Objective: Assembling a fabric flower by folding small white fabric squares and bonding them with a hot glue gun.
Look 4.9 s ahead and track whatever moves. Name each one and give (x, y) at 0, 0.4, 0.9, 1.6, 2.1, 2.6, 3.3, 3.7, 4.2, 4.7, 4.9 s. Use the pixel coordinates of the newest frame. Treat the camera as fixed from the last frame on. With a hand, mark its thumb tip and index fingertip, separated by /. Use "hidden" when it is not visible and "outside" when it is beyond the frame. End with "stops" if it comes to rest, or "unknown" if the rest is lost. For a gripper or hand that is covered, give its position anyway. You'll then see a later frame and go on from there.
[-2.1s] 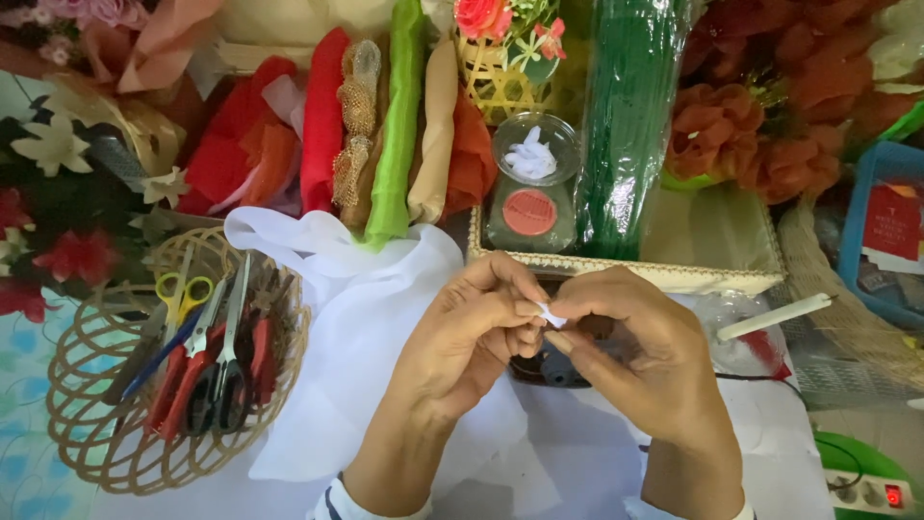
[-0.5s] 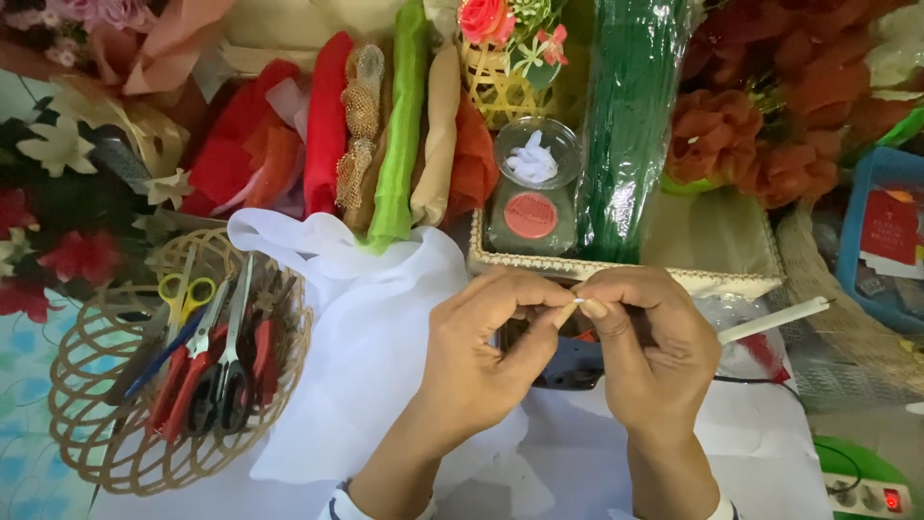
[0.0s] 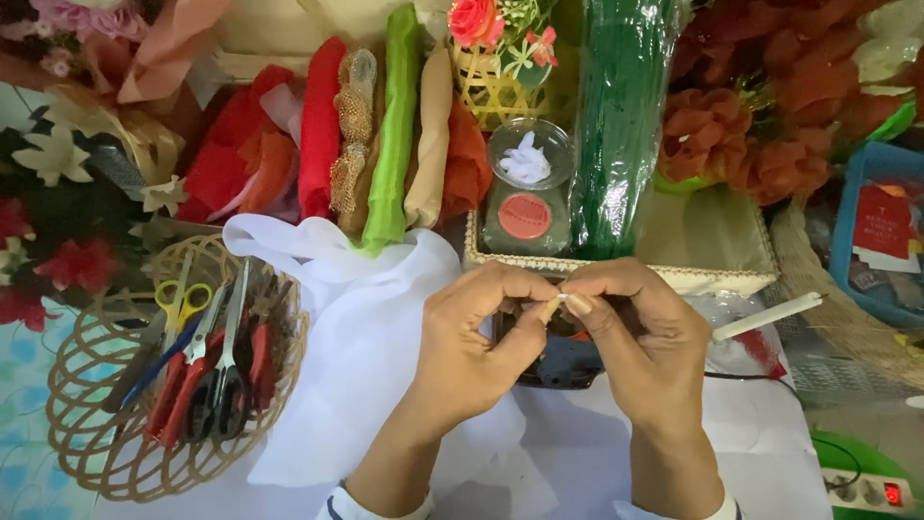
small folded white fabric piece: (562, 298) (529, 278) (506, 262) (502, 255) (518, 270) (544, 284) (550, 288) (552, 282) (550, 273) stops
dark blue hot glue gun: (572, 361) (572, 361) (564, 355) (566, 356) (698, 313) (723, 361) (723, 349) (714, 337) (686, 311) stops
left hand: (547, 307)/(556, 299) (506, 295)/(517, 290) (490, 277)/(492, 268) (485, 266)/(490, 257) (495, 280)/(502, 270) (499, 292)/(526, 282) (507, 300)/(533, 291) (515, 294)/(535, 290) (525, 281)/(536, 275) stops
right hand: (578, 293)/(574, 293) (604, 305)/(598, 281) (564, 400)/(558, 336) (569, 393)/(578, 350) (688, 361)/(674, 335) (742, 411)/(711, 321) (765, 331)/(698, 338) (745, 330)/(695, 333) (693, 363)/(684, 360) (687, 360)/(681, 358) (692, 357)/(688, 364)

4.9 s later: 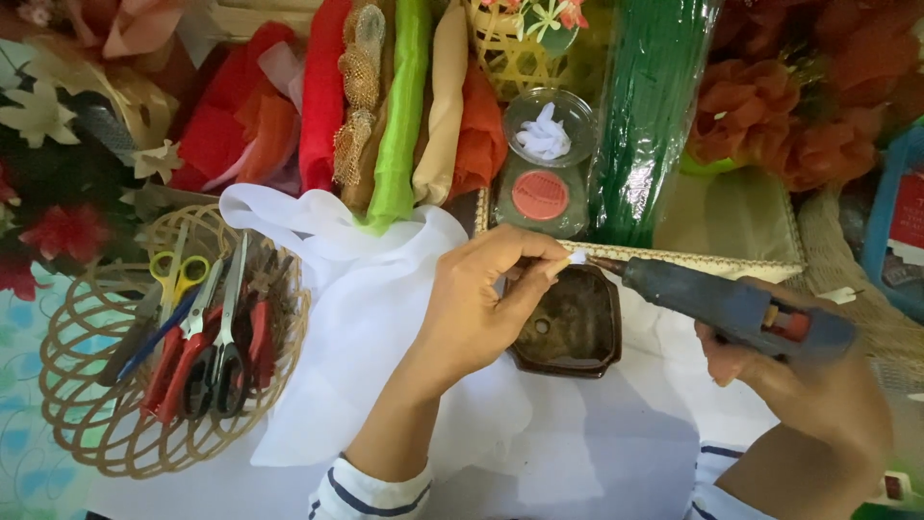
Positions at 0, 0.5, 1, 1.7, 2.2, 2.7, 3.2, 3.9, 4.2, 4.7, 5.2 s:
small folded white fabric piece: (576, 257) (580, 260) (579, 259) (581, 260) (584, 270) stops
dark blue hot glue gun: (725, 305) (727, 306) (725, 310) (727, 305) (733, 313) (744, 308) (739, 312) (741, 308) (739, 309) (741, 310) (750, 311)
right hand: (719, 351)/(714, 358) (713, 348)/(714, 354) (709, 346)/(715, 365) (712, 346)/(710, 361) (710, 357)/(709, 364) (731, 351)/(706, 356) (738, 358)/(702, 335) (735, 361)/(709, 337) (727, 352)/(724, 361) (722, 353)/(741, 368) (738, 363)/(750, 370)

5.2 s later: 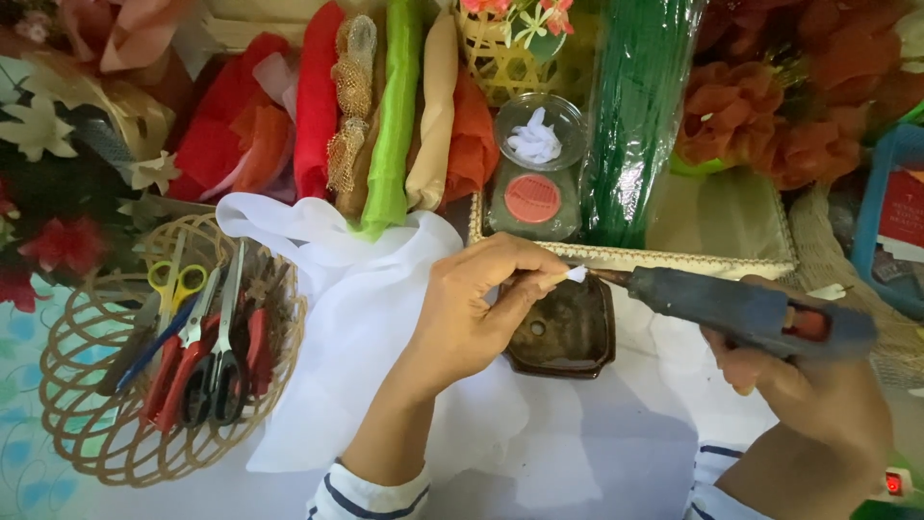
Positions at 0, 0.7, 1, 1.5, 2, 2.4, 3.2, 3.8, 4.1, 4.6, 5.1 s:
small folded white fabric piece: (576, 273) (577, 272) (577, 275) (585, 289) (577, 281) (579, 288) (577, 282) (573, 271) (574, 273) (579, 281) (546, 256)
dark blue hot glue gun: (739, 309) (729, 313) (742, 310) (741, 313) (748, 321) (734, 320) (738, 322) (741, 315) (738, 314) (729, 314) (682, 318)
left hand: (541, 276)/(562, 273) (548, 275)/(562, 277) (553, 277)/(564, 281) (542, 280)/(570, 285) (537, 274)/(562, 282) (537, 279)/(566, 285) (552, 281)/(562, 280) (549, 279)/(557, 272) (547, 278)/(559, 273) (547, 282)/(562, 283) (518, 263)/(531, 258)
right hand: (729, 361)/(741, 368) (723, 364)/(723, 361) (718, 351)/(723, 356) (721, 358)/(735, 354) (735, 384)/(728, 367) (721, 376)/(730, 371) (723, 378)/(724, 371) (723, 368)/(718, 358) (714, 363)/(730, 371) (713, 370)/(720, 360) (666, 369)/(676, 347)

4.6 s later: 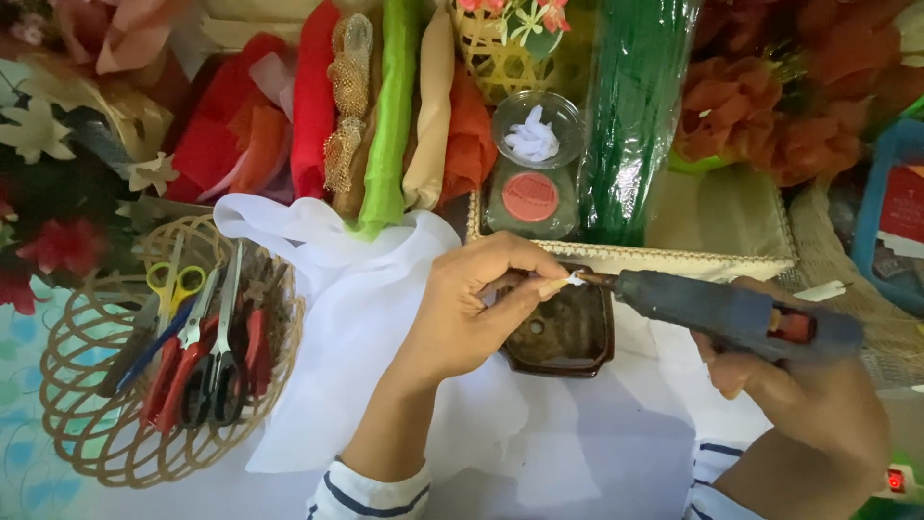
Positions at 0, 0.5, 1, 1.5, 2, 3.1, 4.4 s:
small folded white fabric piece: (575, 279) (541, 254) (531, 250) (532, 247) (540, 252) (564, 266) (591, 292)
dark blue hot glue gun: (726, 311) (679, 316) (589, 342) (574, 342) (577, 344) stops
left hand: (543, 280)/(558, 281) (514, 261)/(526, 256) (506, 258)/(513, 253) (513, 257)/(520, 244) (525, 259)/(529, 250) (545, 274)/(550, 270) (559, 301)/(577, 298)
right hand: (711, 367)/(718, 358) (664, 366)/(674, 344) (578, 375)/(588, 330) (570, 375)/(572, 329) (577, 366)/(578, 314) (680, 313)/(663, 301) (608, 304)/(608, 275)

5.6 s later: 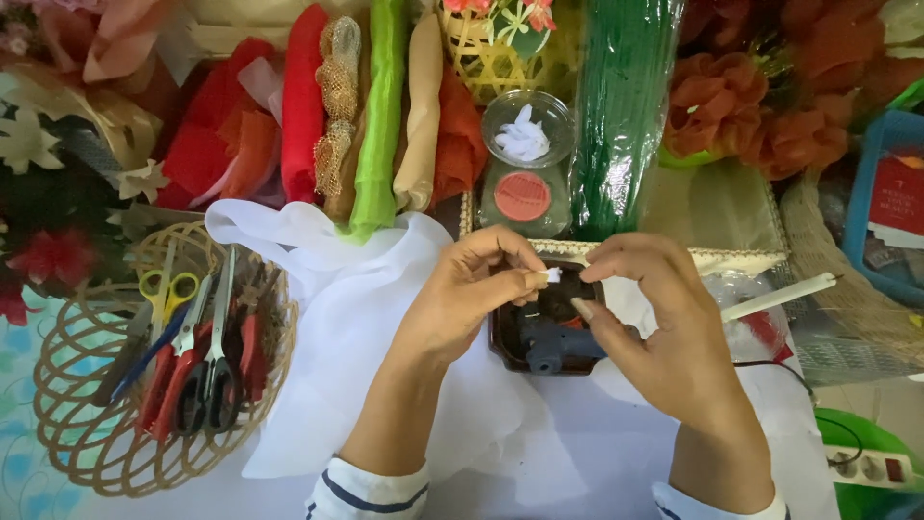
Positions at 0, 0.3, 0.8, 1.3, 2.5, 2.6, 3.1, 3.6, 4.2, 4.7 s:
small folded white fabric piece: (553, 274) (556, 280) (557, 281) (554, 283) (547, 271) (547, 268) (543, 263) (534, 254) (539, 260) (551, 271)
left hand: (543, 276)/(536, 275) (547, 281)/(539, 282) (548, 284)/(541, 283) (545, 283)/(536, 282) (536, 274)/(531, 270) (536, 272)/(530, 268) (532, 265)/(525, 263) (522, 259)/(513, 255) (525, 263)/(519, 259) (536, 272)/(532, 268)
right hand: (587, 300)/(590, 274) (572, 301)/(577, 274) (584, 289)/(567, 281) (599, 285)/(582, 272) (608, 291)/(575, 283) (604, 289)/(569, 279) (595, 289)/(563, 272) (607, 298)/(627, 303) (648, 300)/(642, 326) (591, 304)/(635, 287)

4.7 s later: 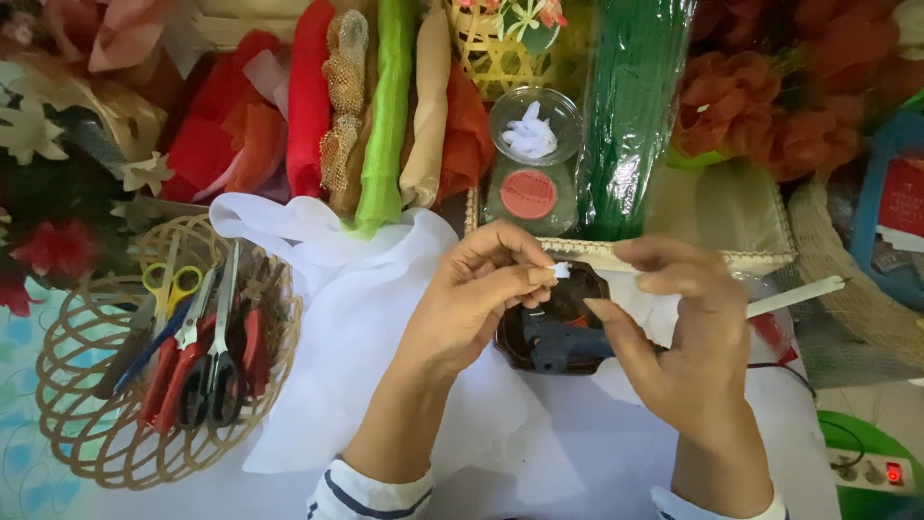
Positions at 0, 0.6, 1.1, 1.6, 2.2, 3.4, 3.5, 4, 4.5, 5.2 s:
small folded white fabric piece: (560, 270) (575, 285) (578, 286) (579, 288) (585, 297) (560, 257) (559, 253) (563, 251) (557, 250) (556, 247)
left hand: (545, 271)/(541, 266) (561, 283)/(556, 282) (560, 286)/(558, 282) (563, 287)/(558, 281) (572, 302)/(569, 299) (544, 258)/(536, 258) (544, 257)/(535, 256) (549, 257)/(540, 254) (542, 256)/(535, 253) (540, 257)/(541, 256)
right hand: (599, 304)/(645, 288) (588, 297)/(608, 278) (591, 303)/(606, 279) (587, 298)/(595, 275) (598, 306)/(623, 268) (608, 283)/(600, 281) (607, 280)/(597, 277) (599, 289)/(572, 268) (586, 283)/(565, 268) (572, 293)/(560, 261)

